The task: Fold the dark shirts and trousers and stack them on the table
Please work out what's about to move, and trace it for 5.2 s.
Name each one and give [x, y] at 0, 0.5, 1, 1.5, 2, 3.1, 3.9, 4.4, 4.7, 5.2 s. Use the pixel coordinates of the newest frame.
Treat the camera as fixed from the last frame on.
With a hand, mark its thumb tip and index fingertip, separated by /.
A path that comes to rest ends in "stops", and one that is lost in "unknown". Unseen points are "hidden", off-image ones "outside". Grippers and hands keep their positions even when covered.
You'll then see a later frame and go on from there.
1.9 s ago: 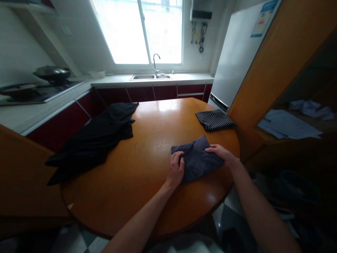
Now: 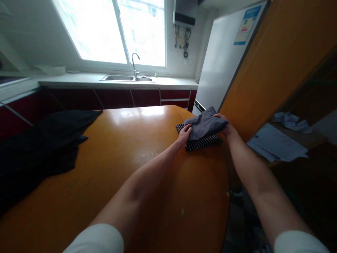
folded gray garment: [205, 126] [202, 133] [198, 135] [194, 135] [199, 138] stops
black polo shirt: [39, 146] [39, 146] [39, 146] [39, 146] [39, 146] [39, 146] [46, 162] [60, 151] [68, 144] [118, 153]
left hand: [193, 127]/[192, 124] [192, 134]/[188, 129] [195, 134]/[193, 128] [186, 133]/[185, 127] [141, 159]/[143, 150] [15, 203]/[21, 188] outside unknown

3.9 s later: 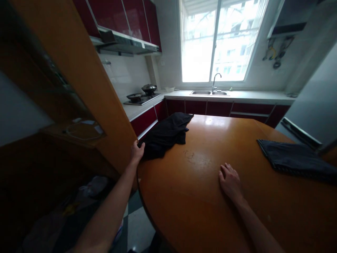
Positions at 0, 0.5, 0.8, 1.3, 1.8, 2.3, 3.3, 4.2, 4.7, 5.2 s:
black polo shirt: [165, 134] [172, 130] [176, 128] [201, 142] [200, 144] [196, 155] [213, 155] stops
right hand: [221, 172]/[221, 166] [222, 172]/[220, 167] [223, 168]/[222, 163] [233, 163]/[229, 159] [213, 177]/[212, 168] [209, 181]/[205, 184] [242, 163]/[239, 161] [234, 170]/[232, 167] [248, 172]/[247, 167] [235, 159]/[238, 155]

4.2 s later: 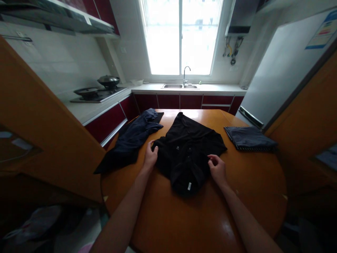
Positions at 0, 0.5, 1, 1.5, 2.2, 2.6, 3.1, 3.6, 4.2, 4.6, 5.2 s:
black polo shirt: [188, 150] [189, 148] [190, 148] [193, 150] [192, 151] [192, 151] [193, 163] [190, 175] [193, 172] [191, 170] [191, 162]
left hand: [155, 146]/[154, 141] [155, 147]/[150, 138] [173, 153]/[176, 151] [174, 154]/[177, 152] [162, 186]/[166, 175] [166, 176]/[170, 172] [164, 193]/[169, 194] [161, 150]/[161, 150] [170, 128]/[169, 129] [178, 121]/[176, 123] unknown
right hand: [209, 160]/[207, 157] [220, 159]/[219, 155] [208, 149]/[211, 146] [246, 178]/[243, 175] [238, 164]/[236, 157] [244, 169]/[241, 165] [237, 173]/[238, 179] [200, 153]/[196, 151] [220, 128]/[220, 128] [218, 125]/[220, 124] [214, 115]/[216, 113]

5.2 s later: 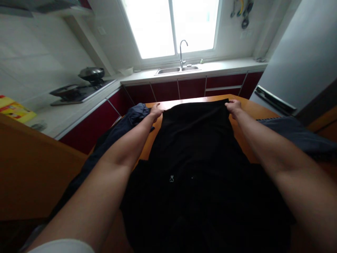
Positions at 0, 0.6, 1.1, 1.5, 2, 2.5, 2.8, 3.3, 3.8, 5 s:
black polo shirt: [196, 172] [195, 181] [192, 177] [192, 177] [193, 192] [199, 200] [198, 201] [205, 218] [201, 202] [199, 183]
right hand: [225, 105]/[226, 102] [262, 165]/[258, 158] [260, 179]/[264, 180] [266, 206]/[266, 193] outside [292, 218]/[286, 202] [289, 217]/[282, 201] [291, 193]/[287, 187] [230, 128]/[231, 123] [217, 112]/[221, 106]

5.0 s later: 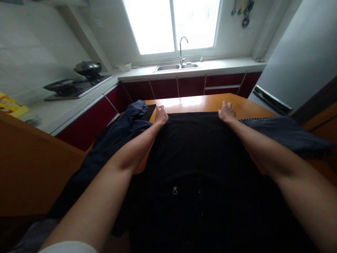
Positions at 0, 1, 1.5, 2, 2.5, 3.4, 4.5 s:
black polo shirt: [199, 179] [199, 185] [201, 189] [203, 197] [205, 216] [211, 219] [218, 231]
left hand: [167, 115]/[165, 109] [179, 151]/[177, 140] outside/[198, 233] outside [136, 220]/[133, 202] [106, 213]/[100, 209] [126, 238]/[111, 222]
right hand: [217, 110]/[221, 105] [217, 150]/[216, 140] outside/[216, 251] outside [252, 232]/[241, 225] [184, 207]/[178, 198] [197, 202]/[185, 215]

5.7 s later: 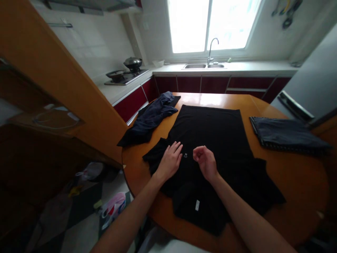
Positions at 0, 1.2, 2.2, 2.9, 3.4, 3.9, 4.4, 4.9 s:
black polo shirt: [207, 160] [195, 154] [196, 154] [196, 154] [197, 152] [195, 152] stops
left hand: [179, 155]/[183, 146] [233, 171]/[239, 162] [232, 156]/[235, 148] [230, 163]/[237, 161] [231, 162]/[237, 160] [230, 161]/[236, 159] [231, 165]/[241, 161] [231, 167]/[237, 158]
right hand: [204, 147]/[196, 152] [264, 182]/[268, 183] [244, 163]/[240, 160] [247, 151]/[246, 149] [247, 196]/[252, 189] [259, 215]/[255, 206] [256, 184]/[249, 170] [258, 160]/[261, 152]

